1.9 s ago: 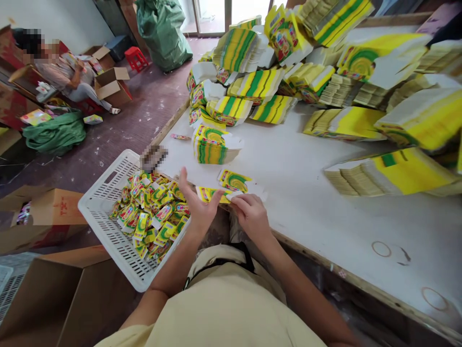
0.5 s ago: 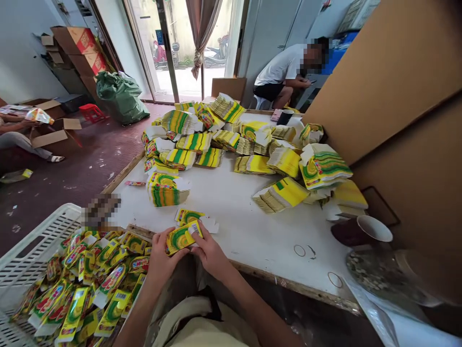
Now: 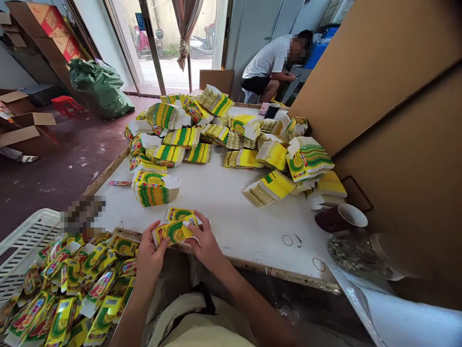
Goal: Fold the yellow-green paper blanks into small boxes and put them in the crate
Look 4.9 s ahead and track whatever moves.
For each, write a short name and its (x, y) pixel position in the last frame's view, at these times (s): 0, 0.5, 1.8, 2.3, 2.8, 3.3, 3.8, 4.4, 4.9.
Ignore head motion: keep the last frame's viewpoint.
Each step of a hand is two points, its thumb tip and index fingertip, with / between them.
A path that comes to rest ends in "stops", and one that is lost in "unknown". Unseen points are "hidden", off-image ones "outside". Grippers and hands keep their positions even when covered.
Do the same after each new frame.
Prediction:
yellow-green paper box: (174, 231) (173, 231) (176, 232) (59, 277) stops
yellow-green paper box: (181, 215) (181, 215) (181, 215) (184, 219) (176, 223) (160, 238) (172, 245) (182, 253) (178, 234)
left hand: (169, 234)/(159, 221) (167, 229)/(157, 219) (172, 233)/(162, 221) (76, 271)/(58, 266) (168, 240)/(162, 230) (154, 235)/(160, 227) (177, 267)/(166, 224) (185, 265)/(184, 245) (174, 243)/(162, 234)
right hand: (186, 238)/(183, 223) (186, 238)/(181, 232) (187, 238)/(183, 230) (195, 226)/(193, 218) (187, 232)/(188, 222) (166, 255)/(174, 244) (185, 248)/(178, 256) (181, 243)/(172, 237) (190, 234)/(186, 220)

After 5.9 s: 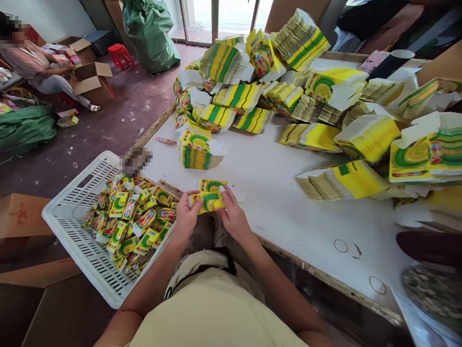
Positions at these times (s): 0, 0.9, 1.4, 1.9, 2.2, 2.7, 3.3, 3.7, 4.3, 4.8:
yellow-green paper box: (214, 185) (206, 198) (207, 199) (212, 207) (216, 209) (214, 209) (212, 203) (212, 204) (211, 203) (182, 204)
left hand: (204, 199)/(198, 192) (203, 206)/(201, 196) (203, 199)/(202, 192) (217, 225)/(210, 189) (221, 221)/(216, 193) (217, 223)/(220, 207) (207, 200)/(198, 191) (207, 200)/(197, 192) (205, 199)/(196, 192) (169, 204)/(166, 199)
right hand: (215, 207)/(217, 188) (216, 207)/(223, 196) (210, 213)/(213, 206) (223, 211)/(216, 210) (230, 205)/(224, 191) (214, 216)/(212, 196) (221, 211)/(215, 203) (222, 213)/(217, 208) (223, 214)/(217, 207) (216, 213)/(220, 192)

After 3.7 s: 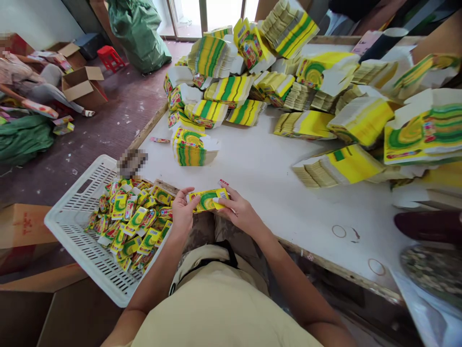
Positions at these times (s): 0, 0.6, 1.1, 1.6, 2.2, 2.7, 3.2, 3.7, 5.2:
yellow-green paper box: (208, 200) (207, 199) (180, 202) (163, 216) hidden hidden hidden hidden hidden
stack of yellow-green paper blanks: (193, 147) (193, 147) (193, 147) (193, 147) (193, 147) (193, 147) (192, 150) (198, 163) (231, 185)
left hand: (202, 196)/(192, 189) (201, 194)/(192, 189) (166, 202)/(164, 198) (153, 223)/(143, 212) (145, 219)/(143, 209) (143, 175)/(133, 165) (176, 137)/(176, 147) (185, 153)/(185, 160) (220, 189)/(216, 162)
right hand: (219, 208)/(213, 203) (220, 208)/(213, 202) (213, 208)/(216, 187) (216, 213)/(215, 203) (213, 210)/(213, 205) (214, 202)/(214, 197) (206, 138)/(219, 140) (213, 157)/(212, 161) (248, 207)/(249, 183)

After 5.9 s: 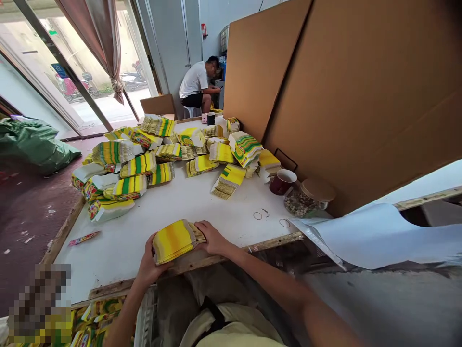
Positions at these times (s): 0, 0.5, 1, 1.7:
stack of yellow-green paper blanks: (176, 241) (178, 239) (177, 231) (176, 231)
right hand: (193, 250)/(191, 224) (195, 247)/(192, 225) (183, 225)/(189, 221) (202, 203)/(203, 195)

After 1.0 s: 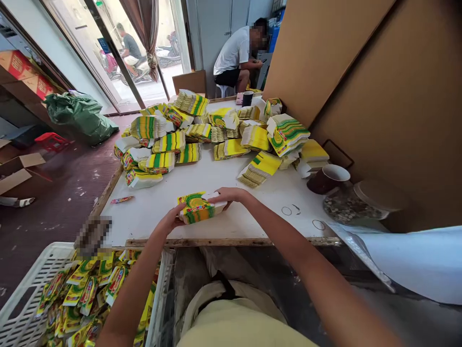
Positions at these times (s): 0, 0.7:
right hand: (207, 202)/(212, 201) (229, 185)/(230, 178)

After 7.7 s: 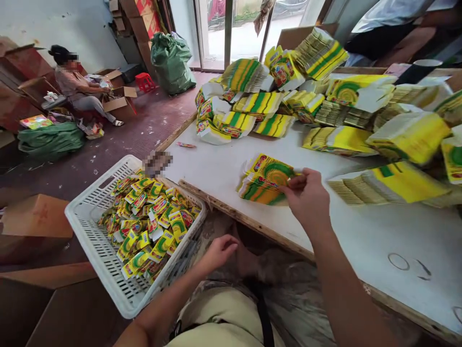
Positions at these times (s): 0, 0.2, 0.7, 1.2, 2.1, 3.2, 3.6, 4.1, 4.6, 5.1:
yellow-green paper box: (273, 173) (266, 189) (230, 222) (241, 219) (242, 225) (247, 240) (243, 231) (234, 227) (226, 227) hidden
left hand: (238, 245)/(240, 246) (238, 238)/(239, 225) (220, 212)/(230, 209) unknown
right hand: (280, 182)/(295, 173) (266, 205)/(286, 193) (236, 241)/(245, 225) (241, 240)/(245, 226) (255, 237)/(252, 237) (244, 246)/(245, 219) (251, 240)/(252, 217) (245, 241)/(241, 228) (231, 247)/(246, 217) (280, 182)/(282, 171)

